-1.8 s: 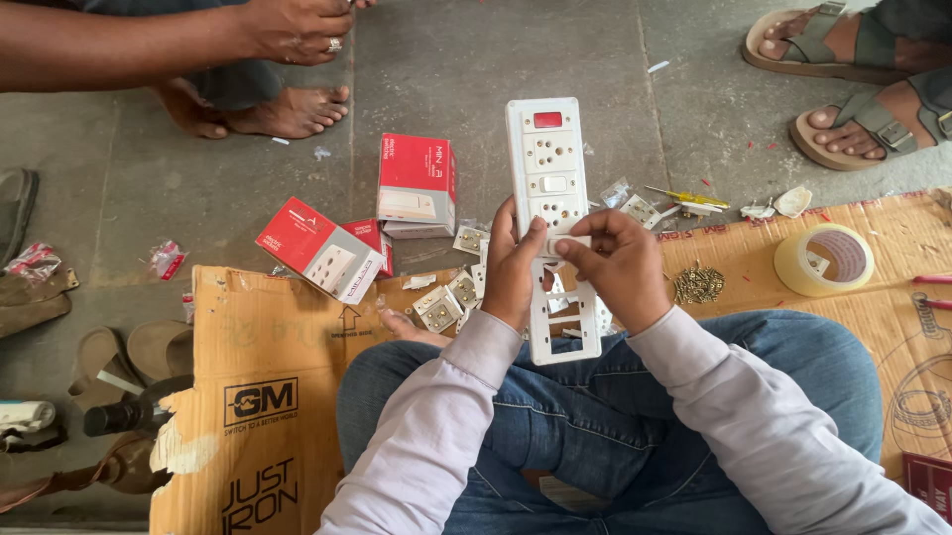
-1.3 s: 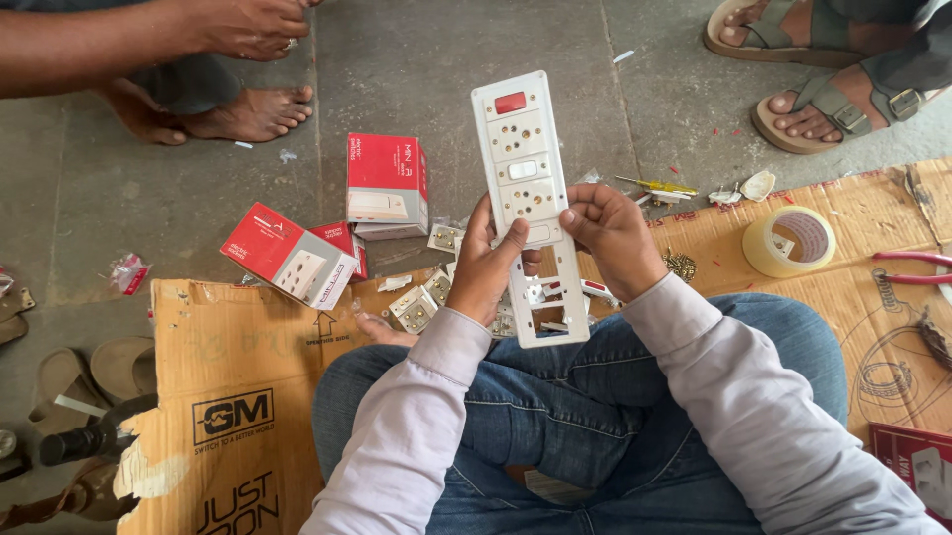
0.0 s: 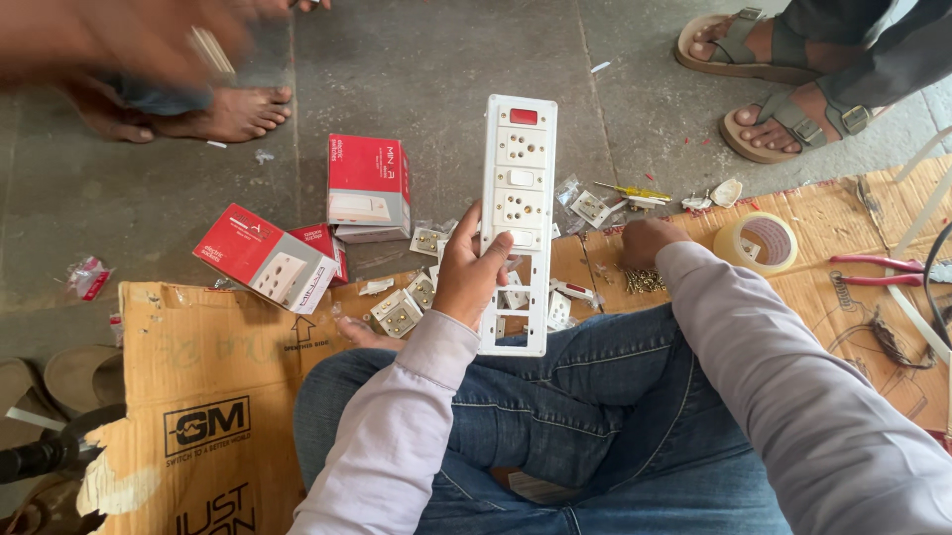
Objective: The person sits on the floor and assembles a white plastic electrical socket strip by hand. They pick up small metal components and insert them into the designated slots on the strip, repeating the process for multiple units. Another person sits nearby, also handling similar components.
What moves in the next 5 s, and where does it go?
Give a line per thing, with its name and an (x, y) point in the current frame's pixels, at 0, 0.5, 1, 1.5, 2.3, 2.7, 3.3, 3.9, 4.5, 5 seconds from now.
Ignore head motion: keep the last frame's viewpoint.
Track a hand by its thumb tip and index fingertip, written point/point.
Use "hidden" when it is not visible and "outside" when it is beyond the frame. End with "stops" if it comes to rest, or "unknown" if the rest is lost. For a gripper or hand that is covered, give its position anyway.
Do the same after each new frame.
white socket strip plate: (518, 226) (516, 222) (515, 223) (520, 224) (525, 229) (526, 233) (532, 232) (548, 235) (558, 241) (561, 249)
white rocker switch module: (518, 238) (517, 236) (517, 235) (523, 242) (525, 244) (528, 244) (533, 248) (546, 254) (550, 260) (554, 265)
left hand: (512, 235)/(497, 195) (510, 233)/(495, 193) (511, 234)/(493, 193) (518, 238)/(498, 194) (521, 245)/(507, 207) (518, 240)/(511, 205) (522, 246)/(514, 203) (531, 265)/(525, 206) (540, 268)/(537, 209) (539, 257)/(537, 219)
right hand: (623, 259)/(633, 248) (617, 263)/(628, 260) (607, 224)/(611, 230) (563, 245)/(556, 240) (552, 247)/(552, 239) (551, 245)/(553, 239) (557, 255)/(560, 246) (587, 223)/(581, 217) (550, 263)/(562, 245) (610, 192)/(592, 193)

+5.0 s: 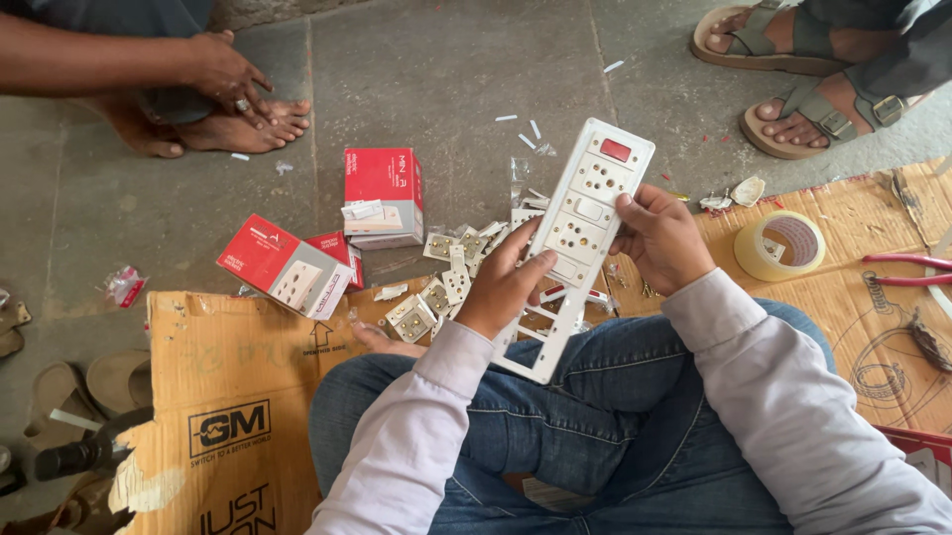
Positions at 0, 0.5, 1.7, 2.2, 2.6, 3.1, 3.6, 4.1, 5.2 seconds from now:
white socket strip plate: (573, 251) (584, 238) (554, 218) (554, 219) (557, 220) (556, 220) (541, 211) (538, 193) (543, 196)
white rocker switch module: (565, 267) (567, 245) hidden hidden hidden hidden hidden hidden (544, 214)
left hand: (549, 259)/(548, 221) (578, 311)/(576, 244) (557, 268)/(539, 219) (555, 270)/(538, 219) (558, 271)/(542, 219) (557, 270)/(541, 219) (530, 244)/(527, 206) (513, 239)/(516, 195) (513, 243)/(524, 200)
right hand: (622, 194)/(604, 195) (638, 187)/(621, 190) (663, 251)/(674, 241) (664, 259)/(678, 244) (654, 255)/(668, 243) (652, 248)/(654, 242) (646, 252)/(648, 245) (652, 227)/(661, 231) (616, 214)/(615, 218)

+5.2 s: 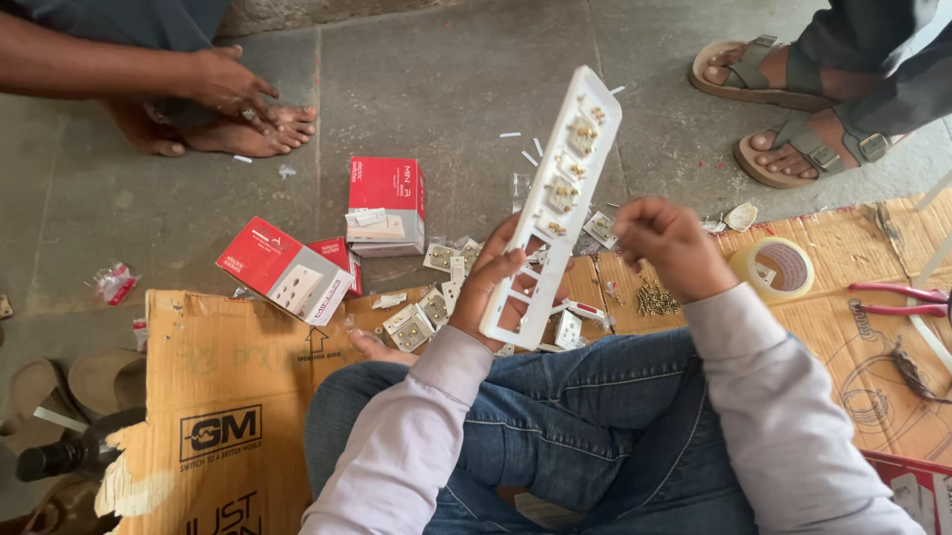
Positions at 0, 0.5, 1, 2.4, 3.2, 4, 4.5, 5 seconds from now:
white socket strip plate: (552, 210) (566, 230) (566, 239) (579, 232) (569, 228) (580, 255) stops
white rocker switch module: (552, 227) (566, 245) (566, 248) (575, 247) (567, 243) hidden hidden (578, 263)
left hand: (521, 255)/(531, 213) (538, 266)/(544, 229) (537, 267)/(548, 232) (517, 263)/(558, 226) (520, 262)/(550, 223) (549, 273)/(563, 252) stops
right hand: (621, 230)/(620, 234) (579, 255)/(585, 257) (578, 259)/(581, 254) (600, 274)/(600, 268) (630, 242)/(633, 231) (584, 250)/(588, 239) (601, 241)/(591, 236) (623, 237)/(585, 235)

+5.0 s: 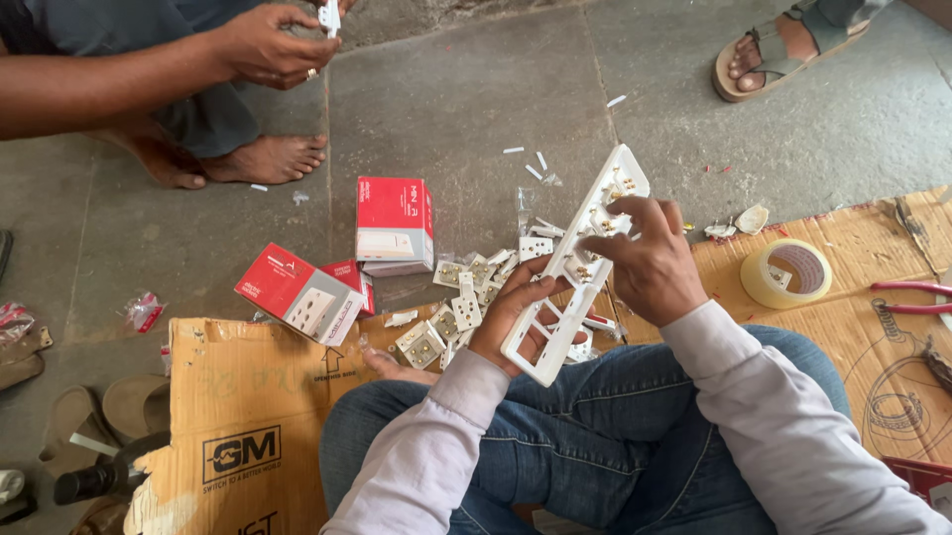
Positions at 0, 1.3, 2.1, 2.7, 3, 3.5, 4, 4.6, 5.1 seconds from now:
white socket strip plate: (576, 265) (576, 270) (538, 197) (545, 241) (533, 228) (543, 240) (549, 233) (552, 228) (543, 217)
white rocker switch module: (577, 270) (579, 277) (536, 228) (545, 244) (535, 239) (548, 249) (552, 246) (548, 229) (540, 226)
white five-pin socket module: (579, 345) (579, 345) (579, 345) (581, 320) (582, 309) (544, 280) (549, 276) (542, 256) (519, 256)
left hand: (546, 282)/(560, 257) (544, 282)/(558, 263) (503, 290)/(508, 217) (524, 274)/(517, 227) (518, 257)/(505, 220) (523, 253)/(516, 228) (544, 264)/(521, 222) (532, 271)/(525, 244) (521, 268)/(512, 235)
right hand: (620, 243)/(582, 243) (611, 252)/(568, 260) (620, 254)/(618, 250) (536, 350)/(530, 319) (588, 307)/(582, 286) (560, 275)/(563, 259) (564, 267)/(595, 237) (577, 256)/(569, 251) (685, 247)/(689, 244)

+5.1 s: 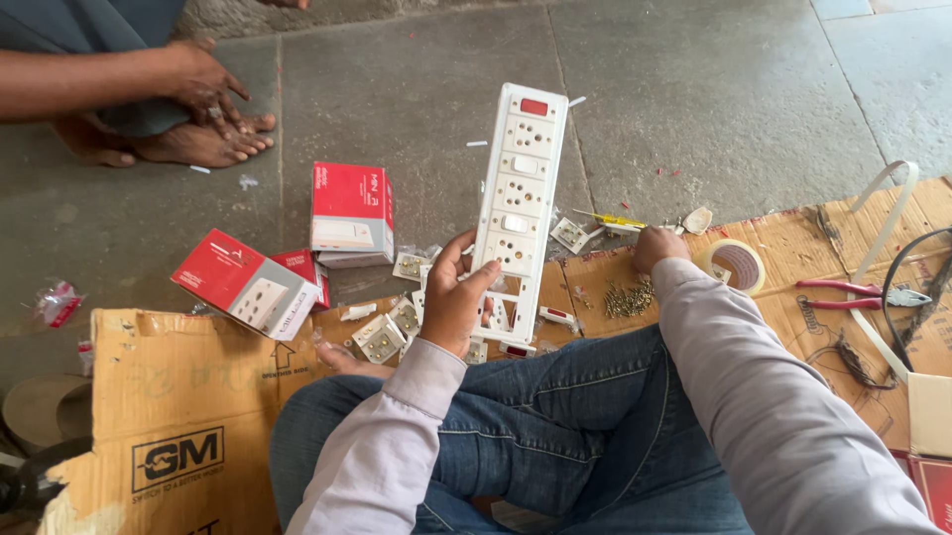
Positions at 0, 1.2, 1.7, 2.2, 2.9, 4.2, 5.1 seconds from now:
white socket strip plate: (518, 214) (519, 213) (529, 227) (534, 229) (544, 239) (569, 244) (551, 242)
white rocker switch module: (515, 223) (518, 220) (526, 234) (534, 239) (545, 247) (559, 254) (538, 234)
white five-pin socket module: (509, 251) (510, 252) (518, 264) (523, 271) (532, 277) (545, 281) (530, 261)
left hand: (495, 264)/(485, 231) (500, 262)/(489, 231) (509, 271)/(496, 242) (514, 275)/(504, 242) (522, 281)/(510, 249) (546, 305)/(513, 245) (533, 293)/(530, 259)
right hand: (642, 249)/(645, 246) (600, 272)/(607, 282) (550, 269)/(545, 268) (544, 278)/(549, 272) (574, 244)/(570, 245) (620, 204)/(592, 208) (627, 221)/(620, 226)

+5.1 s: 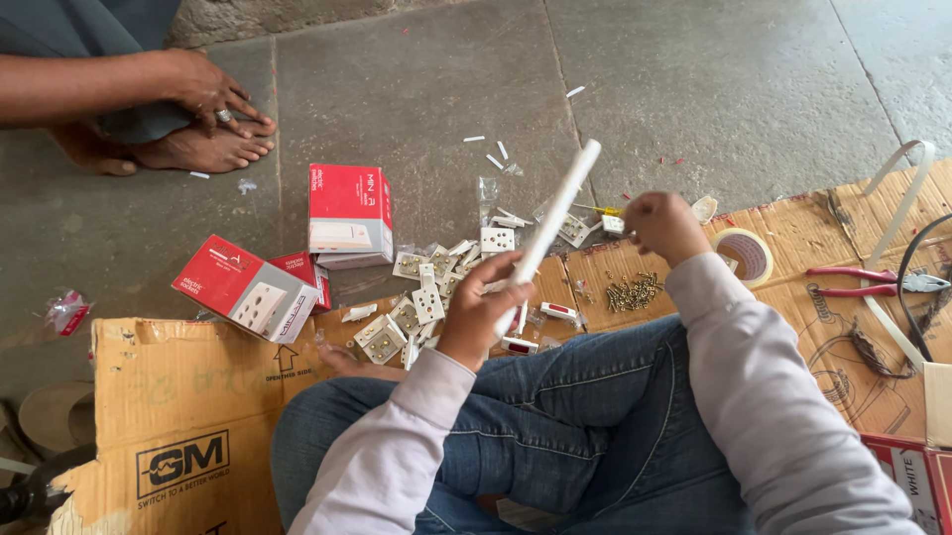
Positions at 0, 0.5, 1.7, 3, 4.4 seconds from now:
white socket strip plate: (546, 238) (517, 209) (514, 210) (542, 212) (549, 206)
white rocker switch module: (532, 230) (519, 218) (515, 217) (551, 205) (543, 219)
white five-pin socket module: (521, 254) (511, 242) (504, 241) (535, 241) (527, 247)
left hand: (529, 290)/(526, 256) (486, 257)/(491, 225) (473, 256)/(488, 224) (502, 265)/(510, 236) (464, 252)/(516, 223)
right hand: (627, 213)/(620, 218) (620, 261)/(625, 258) (625, 278)/(630, 274) (543, 262)/(540, 261) (550, 272)/(552, 263)

